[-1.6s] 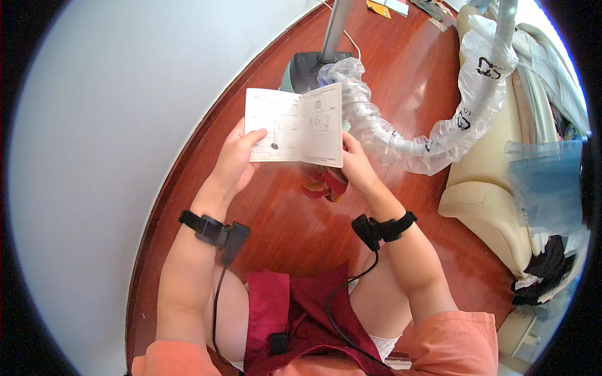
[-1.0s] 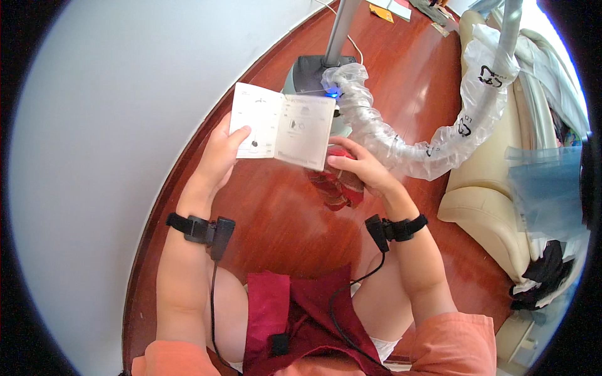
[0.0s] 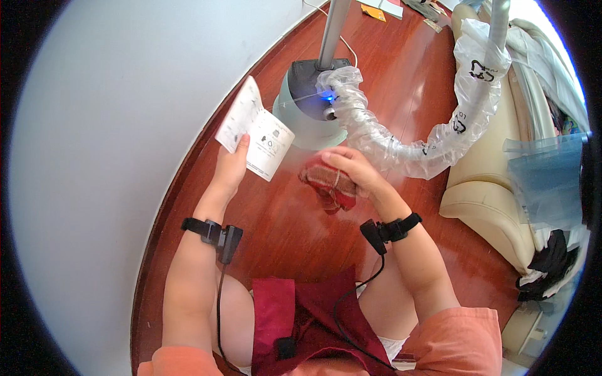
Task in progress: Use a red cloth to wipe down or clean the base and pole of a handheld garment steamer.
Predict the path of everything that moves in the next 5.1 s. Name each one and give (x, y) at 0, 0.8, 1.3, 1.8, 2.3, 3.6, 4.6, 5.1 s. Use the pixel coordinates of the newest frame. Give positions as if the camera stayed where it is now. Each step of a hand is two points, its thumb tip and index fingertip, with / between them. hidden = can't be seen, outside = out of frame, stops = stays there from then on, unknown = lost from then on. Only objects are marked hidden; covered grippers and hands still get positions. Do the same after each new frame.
white instruction card: (254, 130) (259, 125) (274, 149) (270, 143) (271, 149) (287, 151) (290, 141) (290, 141)
red plaid cloth: (327, 183) (273, 161) (311, 124) (294, 132) (335, 152) (391, 143) stops
left hand: (248, 132)/(249, 126) (251, 134)/(285, 130) (251, 132)/(284, 124) (247, 129)/(282, 123) (249, 133)/(270, 127) (273, 149)/(280, 137) (278, 148)/(276, 126) unknown
right hand: (325, 152)/(315, 156) (270, 180)/(273, 149) (305, 141)/(314, 120) (293, 152)/(297, 129) (333, 136)/(335, 124) (412, 118)/(399, 107) (412, 125)/(402, 108) (409, 121)/(403, 112)

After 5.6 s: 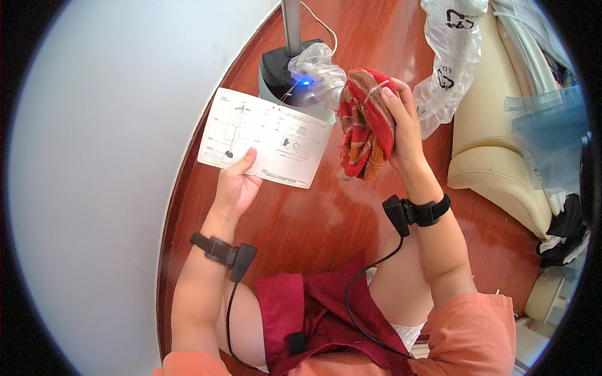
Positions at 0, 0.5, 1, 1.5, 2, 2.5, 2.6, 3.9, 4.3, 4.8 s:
white instruction card: (265, 137) (260, 138) (277, 149) (270, 157) (271, 165) (270, 160) (267, 164) (252, 154) (246, 146) (253, 127)
red plaid cloth: (366, 122) (298, 105) (225, 153) (281, 102) (261, 110) (246, 120) (256, 112) (303, 157) (298, 152) (297, 126)
left hand: (252, 147)/(250, 126) (258, 149)/(270, 131) (191, 152)/(229, 129) (222, 135)/(270, 122) (230, 137)/(266, 122) (227, 140)/(258, 126) (240, 148)/(260, 133) (238, 135)/(253, 128) (221, 124)/(236, 118) (233, 116)/(247, 110)
right hand: (388, 88)/(381, 80) (285, 128)/(314, 72) (232, 186)/(226, 144) (271, 128)/(279, 93) (259, 138)/(262, 107) (253, 150)/(248, 123) (261, 137)/(262, 109) (283, 140)/(286, 124) (290, 170)/(295, 141) (295, 143)/(306, 111)

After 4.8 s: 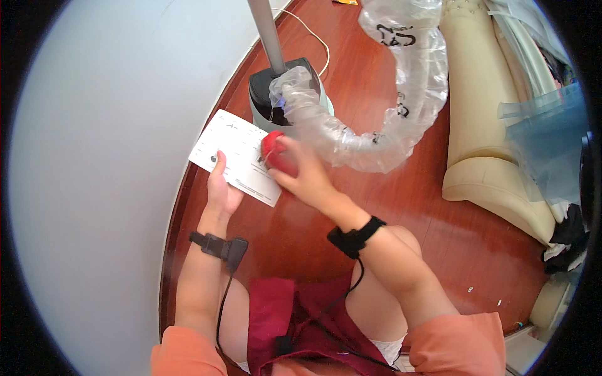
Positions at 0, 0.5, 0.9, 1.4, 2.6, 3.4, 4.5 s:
white instruction card: (240, 156) (236, 138) (263, 86) (281, 60) (264, 73) stops
red plaid cloth: (277, 154) (289, 176) (293, 187) (311, 188) (357, 140) (332, 136) (300, 116)
plastic-wrapped steamer hose: (386, 146) (386, 146) (386, 146) (386, 146) (406, 127) (404, 163) (394, 163)
left hand: (219, 148)/(233, 139) (204, 136)/(220, 129) (236, 88)/(244, 84) (252, 60)/(274, 67) (298, 107)/(304, 97) (306, 112)/(307, 97) (296, 108)/(306, 92)
right hand: (277, 171)/(285, 139) (281, 178)/(279, 159) (283, 182)/(281, 161) (302, 186)/(308, 167) (370, 161)/(369, 129) (333, 97)/(344, 91) (301, 116)/(299, 80)

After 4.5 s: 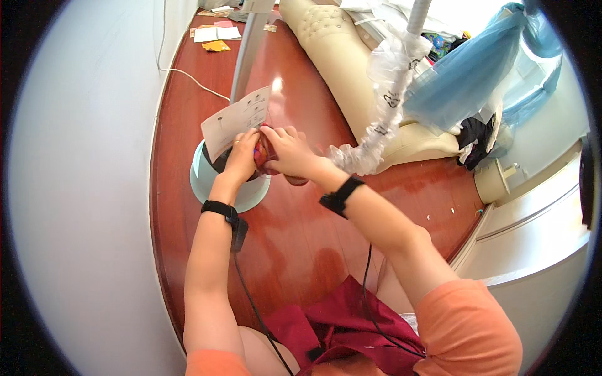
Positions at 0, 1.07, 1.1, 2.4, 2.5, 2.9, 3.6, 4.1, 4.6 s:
red plaid cloth: (269, 155) (332, 167) (337, 171) (374, 154) (390, 130) (360, 54) (391, 107) (312, 152) (297, 68)
plastic-wrapped steamer hose: (367, 155) (370, 126) (371, 126) (348, 117) (363, 110) (375, 89) (317, 76) (322, 67) (320, 35)
left hand: (253, 152)/(259, 134) (277, 166)/(282, 134) (292, 172)/(300, 140) (299, 165)/(294, 166) (303, 172)/(294, 173) (293, 185)/(281, 169) (286, 178)/(280, 170) (278, 161)/(282, 153) (293, 161)/(283, 154)
right hand: (268, 156)/(261, 124) (341, 161)/(336, 155) (343, 161)/(338, 153) (366, 135)/(365, 110) (351, 127)/(352, 100) (366, 14)/(354, 11) (389, 98)/(385, 74) (307, 116)/(304, 109) (290, 14)/(292, 12)

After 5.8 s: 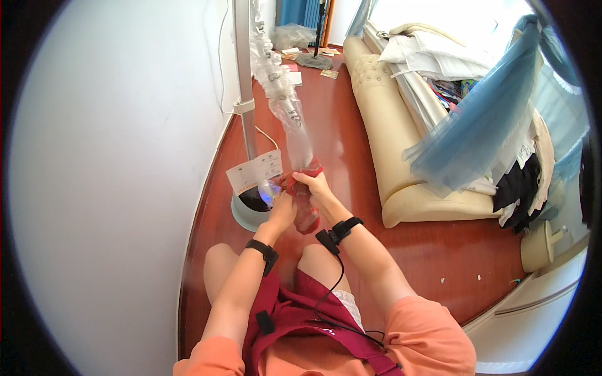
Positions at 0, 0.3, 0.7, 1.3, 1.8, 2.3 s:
red plaid cloth: (304, 199) (299, 179) (316, 108) (336, 144) (317, 168) (301, 76)
plastic-wrapped steamer hose: (296, 136) (295, 120) (312, 114) (302, 106) (290, 107) (305, 104)
left hand: (294, 199)/(296, 193) (291, 206)/(288, 199) (290, 210)/(284, 203) (326, 159)/(318, 138) (321, 173)/(325, 162) (319, 184)/(313, 161)
right hand: (297, 171)/(299, 166) (297, 138)/(295, 136) (308, 67)/(307, 70) (329, 102)/(327, 96) (294, 151)/(299, 140) (287, 24)/(305, 16)

